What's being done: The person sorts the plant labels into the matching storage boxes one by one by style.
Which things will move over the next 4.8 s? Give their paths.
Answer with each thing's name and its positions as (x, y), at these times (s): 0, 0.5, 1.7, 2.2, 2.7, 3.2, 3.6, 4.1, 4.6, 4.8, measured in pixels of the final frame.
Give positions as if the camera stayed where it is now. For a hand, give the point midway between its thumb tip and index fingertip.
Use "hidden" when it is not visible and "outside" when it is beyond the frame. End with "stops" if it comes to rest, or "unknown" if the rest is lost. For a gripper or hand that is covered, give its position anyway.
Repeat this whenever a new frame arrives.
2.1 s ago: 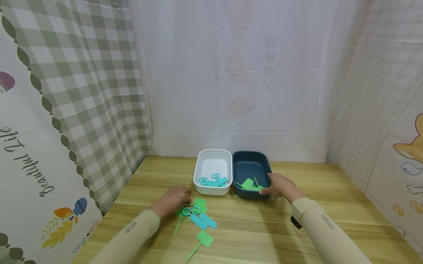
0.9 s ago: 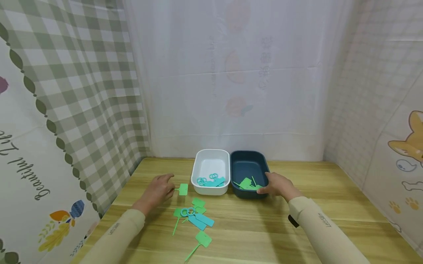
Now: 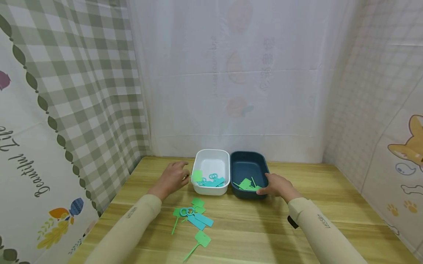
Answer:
green plant label with stake: (196, 175) (207, 175) (241, 178) hidden hidden hidden hidden hidden hidden hidden
left hand: (191, 178) (201, 177) (234, 179) (245, 180) (236, 180) (221, 181) (213, 186) (202, 190) (192, 200) (192, 207)

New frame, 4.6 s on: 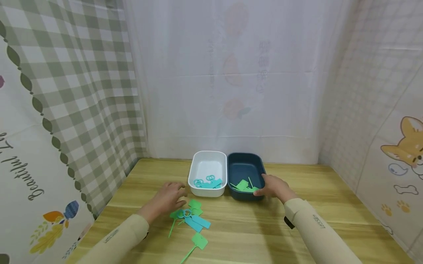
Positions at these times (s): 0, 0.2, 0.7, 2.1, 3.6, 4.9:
blue ring plant label: (200, 221) (200, 221) (200, 221) (197, 213) (203, 193) (204, 175)
left hand: (189, 201) (189, 208) (191, 216) (189, 209) (194, 190) (196, 179)

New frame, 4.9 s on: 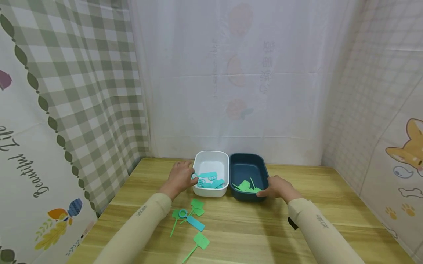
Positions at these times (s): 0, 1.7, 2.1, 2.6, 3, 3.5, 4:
green plant label with stake: (176, 215) (176, 215) (176, 215) (176, 215) (176, 215) (176, 213) (178, 206)
left hand: (198, 179) (190, 184) (183, 192) (185, 204) (183, 208) (179, 210) (176, 208)

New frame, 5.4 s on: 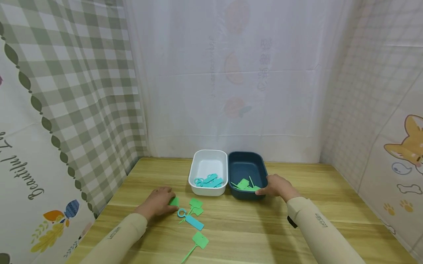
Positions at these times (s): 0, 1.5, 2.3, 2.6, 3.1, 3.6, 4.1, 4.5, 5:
green plant label with stake: (174, 202) (173, 201) (174, 195) (174, 192) (178, 183) (186, 178) (197, 175) (208, 172) (230, 172)
left hand: (179, 204) (175, 206) (176, 199) (176, 196) (180, 188) (189, 182) (199, 179) (211, 177) (234, 176)

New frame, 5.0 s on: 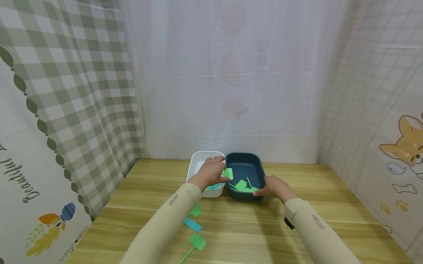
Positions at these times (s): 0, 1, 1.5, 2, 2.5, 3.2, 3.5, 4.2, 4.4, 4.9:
green plant label with stake: (196, 213) (196, 213) (196, 213) (196, 213) (196, 213) (196, 213) (196, 213) (196, 213) (194, 213) (186, 212)
left hand: (231, 177) (249, 180) (236, 175) (221, 175) (201, 174) (182, 191) (187, 202) (191, 210) (189, 211) (183, 211)

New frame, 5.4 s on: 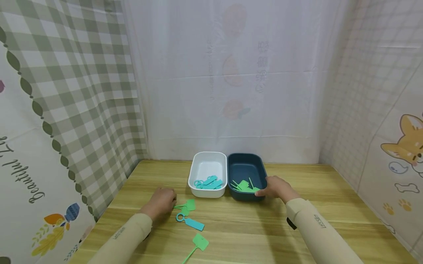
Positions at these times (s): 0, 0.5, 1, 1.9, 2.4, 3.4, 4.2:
green plant label with stake: (190, 205) (189, 205) (188, 203) (179, 188) (182, 178) (209, 172) (234, 175)
left hand: (178, 206) (177, 209) (174, 206) (166, 194) (169, 187) (198, 179) (221, 181)

